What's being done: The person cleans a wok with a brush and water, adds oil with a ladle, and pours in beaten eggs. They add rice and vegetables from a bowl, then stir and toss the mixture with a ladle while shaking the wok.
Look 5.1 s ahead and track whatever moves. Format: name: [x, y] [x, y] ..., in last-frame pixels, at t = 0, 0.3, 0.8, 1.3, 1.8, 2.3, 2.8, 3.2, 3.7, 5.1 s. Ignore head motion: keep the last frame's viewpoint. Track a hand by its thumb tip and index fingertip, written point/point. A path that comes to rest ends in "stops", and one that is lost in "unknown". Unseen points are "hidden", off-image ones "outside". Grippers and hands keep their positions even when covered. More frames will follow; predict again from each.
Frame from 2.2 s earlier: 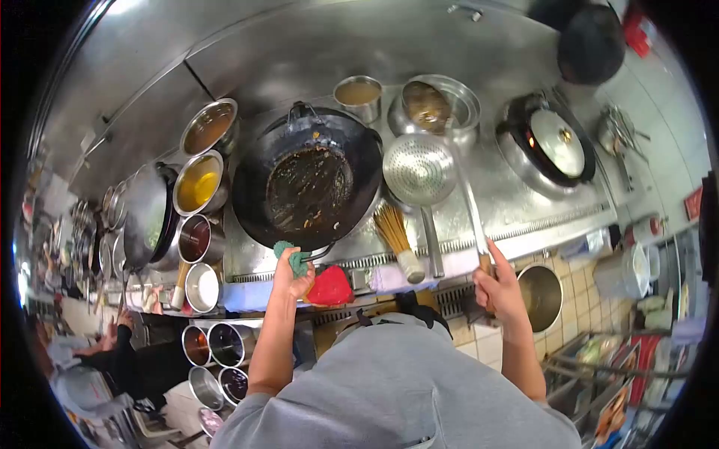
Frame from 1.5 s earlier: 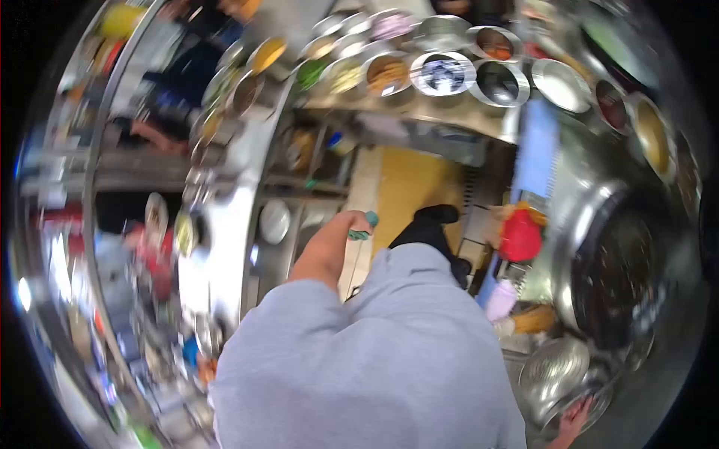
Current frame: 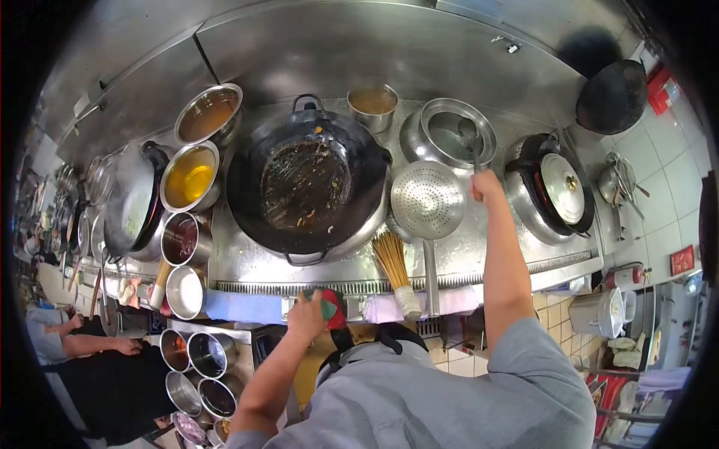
metal ladle with wooden handle: [475, 152] [472, 162] [431, 176] [400, 264] [469, 117] [553, 93] [576, 145] [510, 168] [476, 167] [304, 236]
metal swivel faucet: [506, 44] [506, 44] [506, 44] [506, 44] [506, 44] [542, 82] [533, 71] stops
left hand: [327, 322]/[316, 296] [330, 320]/[322, 288] [319, 262]/[313, 264] [320, 273]/[311, 258] [299, 351]/[300, 348] [304, 369]/[305, 370] [304, 353]/[304, 354] [316, 313]/[314, 303] [316, 263]/[316, 259] [323, 327]/[306, 302]
right hand: [471, 180]/[470, 183] [484, 166]/[490, 170] [488, 201]/[444, 185] [470, 312]/[442, 294] [484, 197]/[484, 174] [544, 103]/[544, 108] [564, 186]/[563, 183] [511, 220]/[509, 211] [504, 168]/[509, 171] [308, 272]/[308, 271]

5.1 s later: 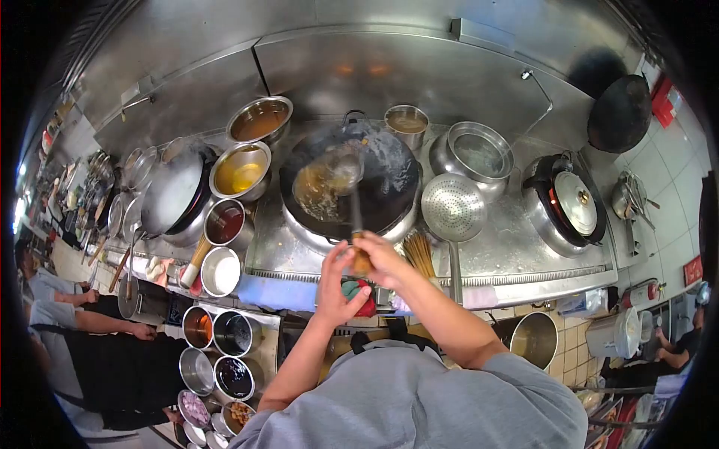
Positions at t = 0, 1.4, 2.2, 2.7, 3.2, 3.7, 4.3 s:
metal ladle with wooden handle: [355, 205] [306, 190] [341, 213] [444, 220] [435, 231] [424, 243] [424, 243]
bamboo wok brush: [420, 256] [359, 177] [459, 75] [538, 237] [486, 196] [352, 215] [330, 163]
left hand: [365, 282]/[354, 255] [302, 191]/[300, 199] [308, 273]/[298, 278] [418, 264]/[409, 275] [475, 342]/[478, 341] [351, 251]/[356, 239] [347, 249]/[351, 242]
right hand: [354, 238]/[355, 238] [386, 184]/[382, 179] [490, 124]/[498, 88] [534, 279]/[549, 256] [493, 249]/[505, 225] [381, 222]/[374, 206] [338, 172]/[340, 161]

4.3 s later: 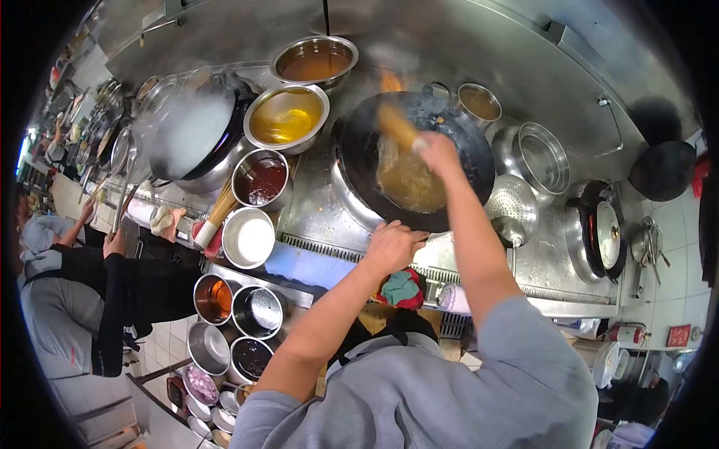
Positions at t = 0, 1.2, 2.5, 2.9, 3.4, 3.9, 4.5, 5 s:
bamboo wok brush: [404, 132] [398, 138] [457, 134] [385, 129] [465, 153] [452, 132] [527, 146] [500, 212]
left hand: [421, 245]/[424, 236] [404, 239]/[403, 231] [406, 235]/[392, 233] [409, 239]/[399, 232] [405, 230]/[392, 233] [398, 222]/[390, 229] [384, 209]/[383, 215] [355, 188]/[343, 201]
right hand: [416, 147]/[418, 135] [412, 156]/[413, 150] [472, 144]/[475, 142] [408, 149]/[409, 141] [483, 162]/[485, 154] [464, 153]/[465, 151] [531, 172]/[537, 170] [503, 256]/[515, 235]

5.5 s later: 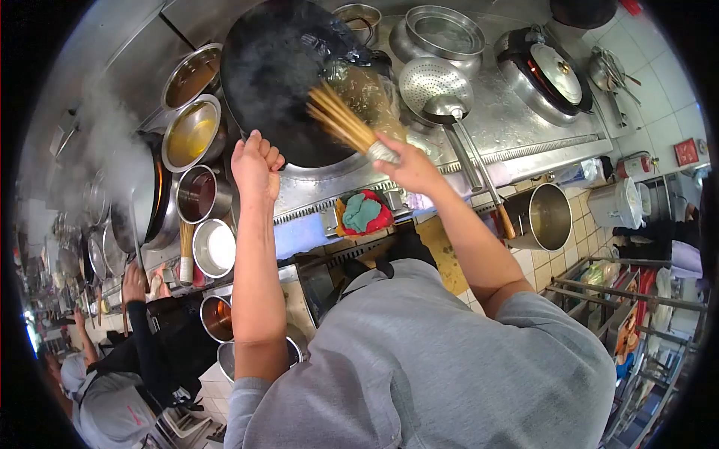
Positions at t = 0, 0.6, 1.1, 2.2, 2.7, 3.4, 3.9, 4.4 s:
large black wok: [306, 85] [269, 104] [318, 104] [326, 85] [317, 92] [313, 96] stops
metal ladle with wooden handle: [475, 157] [475, 157] [475, 157] [470, 43] [478, 37] [422, 117] [356, 139] [468, 43]
bamboo wok brush: [352, 126] [287, 159] [451, 147] [426, 154] stops
left hand: [258, 130]/[253, 146] [191, 187]/[190, 199] [278, 168]/[278, 181] [370, 325]/[367, 329] [336, 155]/[327, 155] [356, 147]/[348, 142] [355, 151]/[347, 147] [316, 279]/[312, 272]
right hand: [377, 165]/[380, 133] [311, 193]/[315, 161] [468, 176]/[463, 164] [481, 66]/[483, 66] [492, 33]/[501, 36] [467, 154]/[445, 152] [381, 165]/[367, 169] [481, 81]/[486, 65]

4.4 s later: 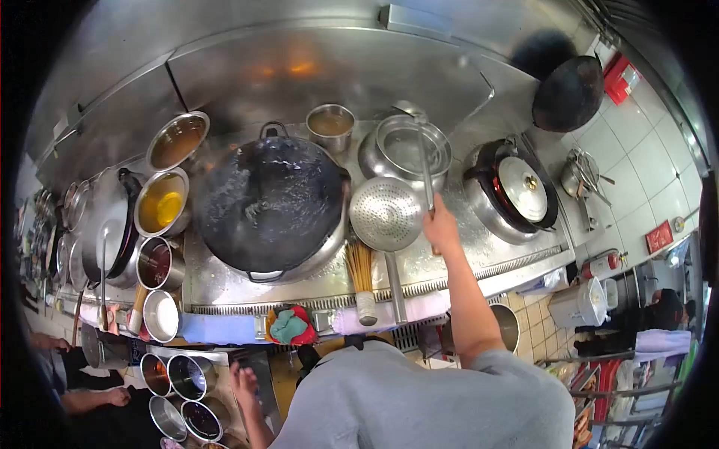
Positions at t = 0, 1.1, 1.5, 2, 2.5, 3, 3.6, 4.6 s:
metal ladle with wooden handle: [425, 168] [423, 168] [442, 156] [430, 169] [471, 205] [469, 191] [408, 141] [403, 149]
left hand: [242, 372]/[240, 365] [278, 411]/[280, 411] [262, 405]/[264, 405] [274, 401]/[276, 401] [255, 379]/[257, 381] [262, 382]/[263, 383] [281, 410]/[283, 410] [266, 398]/[267, 397]
right hand: [425, 215]/[436, 196] [426, 175]/[426, 179] [453, 148]/[452, 148] [435, 171]/[440, 173] [493, 222]/[481, 219] [473, 229]/[474, 219] [421, 117]/[424, 118] [418, 139]/[421, 140]

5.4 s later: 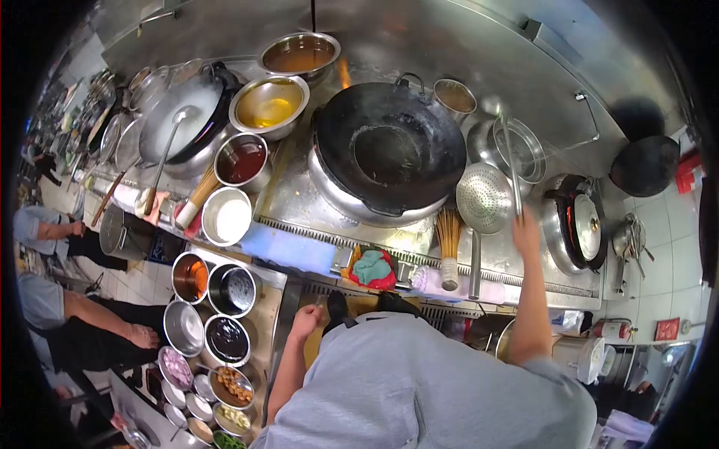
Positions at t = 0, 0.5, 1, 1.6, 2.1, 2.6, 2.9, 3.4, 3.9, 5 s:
large black wok: [390, 147] [389, 146] [393, 147] [391, 148] [388, 148] [389, 145] [386, 144] [380, 151] [392, 125] [390, 149]
metal ladle with wooden handle: [510, 163] [488, 251] stops
bamboo wok brush: [448, 248] [448, 248] [494, 215] [375, 171] [412, 172] [408, 182] [509, 122] [473, 210] [407, 195] [589, 45]
left hand: [320, 307]/[320, 309] [397, 219]/[396, 214] [399, 218]/[398, 215] [400, 219]/[397, 213] [400, 213]/[393, 212] [402, 210]/[388, 216] [374, 209]/[368, 212] [337, 180]/[329, 193] [329, 123]/[322, 136] [368, 199]/[376, 208]
right hand: [514, 219]/[522, 203] [478, 279]/[486, 273] [501, 264]/[510, 233] [399, 185]/[396, 169] [437, 186]/[434, 174] [434, 196]/[431, 185] [516, 143]/[514, 145] [482, 246]/[487, 224] [417, 239]/[426, 212] [587, 82]/[601, 66]

